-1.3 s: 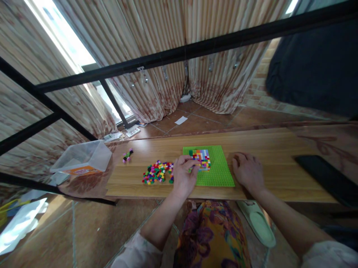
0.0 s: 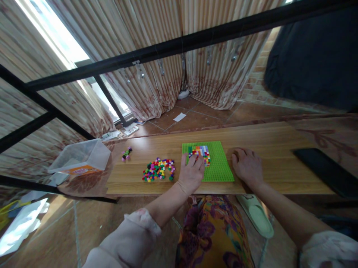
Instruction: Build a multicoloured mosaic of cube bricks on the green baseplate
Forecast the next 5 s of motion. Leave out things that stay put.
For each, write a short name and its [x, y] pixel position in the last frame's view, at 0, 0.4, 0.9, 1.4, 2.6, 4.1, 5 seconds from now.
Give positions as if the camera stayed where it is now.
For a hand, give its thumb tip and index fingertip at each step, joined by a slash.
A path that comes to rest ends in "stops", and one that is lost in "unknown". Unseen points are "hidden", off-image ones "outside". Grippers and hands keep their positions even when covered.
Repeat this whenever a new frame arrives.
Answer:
left hand: [203, 167]/[206, 163] [202, 166]/[206, 162] [166, 184]/[167, 177] [172, 179]/[172, 175] [196, 163]/[201, 160] [180, 180]/[184, 173] [171, 177]/[171, 176]

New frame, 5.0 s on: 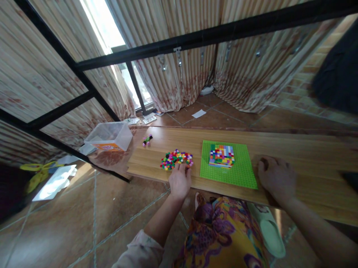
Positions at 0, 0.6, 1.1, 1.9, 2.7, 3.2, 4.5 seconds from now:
small red cube brick: hidden [191, 165] [214, 158] hidden hidden hidden hidden
left hand: [189, 169]/[189, 168] [195, 166]/[198, 164] [214, 160]/[216, 160] [216, 161]/[220, 160] [214, 161]/[219, 159] [215, 160]/[220, 159] [187, 167]/[189, 169]

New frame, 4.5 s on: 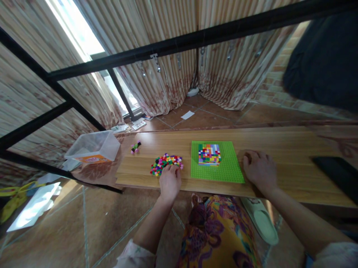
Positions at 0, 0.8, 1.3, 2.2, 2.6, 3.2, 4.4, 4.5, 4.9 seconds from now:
small pink cube brick: hidden hidden hidden hidden [181, 167] [181, 167] [193, 163] [193, 162] [194, 160]
left hand: [177, 171]/[179, 172] [201, 160]/[204, 158] [203, 160]/[203, 157] [197, 170]/[198, 159] [166, 175]/[168, 170] [169, 171]/[171, 169] [194, 164]/[195, 163] [194, 164]/[195, 163] [196, 162]/[197, 159]

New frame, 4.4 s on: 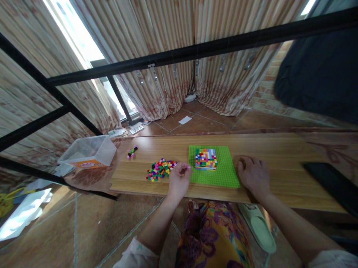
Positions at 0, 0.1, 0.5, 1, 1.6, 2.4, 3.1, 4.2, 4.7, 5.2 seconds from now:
small pink cube brick: [189, 168] [189, 168] [190, 165] [194, 162] [197, 161] hidden hidden hidden hidden hidden
left hand: [190, 170]/[190, 169] [190, 170]/[191, 169] [191, 168]/[193, 165] [193, 164]/[197, 165] [197, 165]/[198, 165] [198, 158]/[201, 161] [209, 167]/[196, 147] [218, 177]/[213, 154] [214, 173]/[214, 158] [217, 185]/[213, 160]

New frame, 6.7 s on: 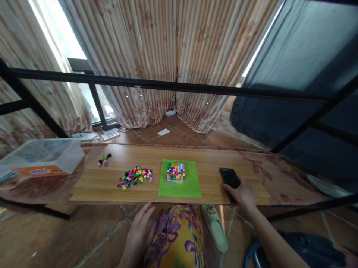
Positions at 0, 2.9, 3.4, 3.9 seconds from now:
large pile of multicoloured cube bricks: [135, 177] [110, 166] [105, 166] [111, 164]
left hand: [151, 221]/[154, 208] [147, 163]/[146, 156] [129, 159]/[132, 162] [146, 191]/[146, 182]

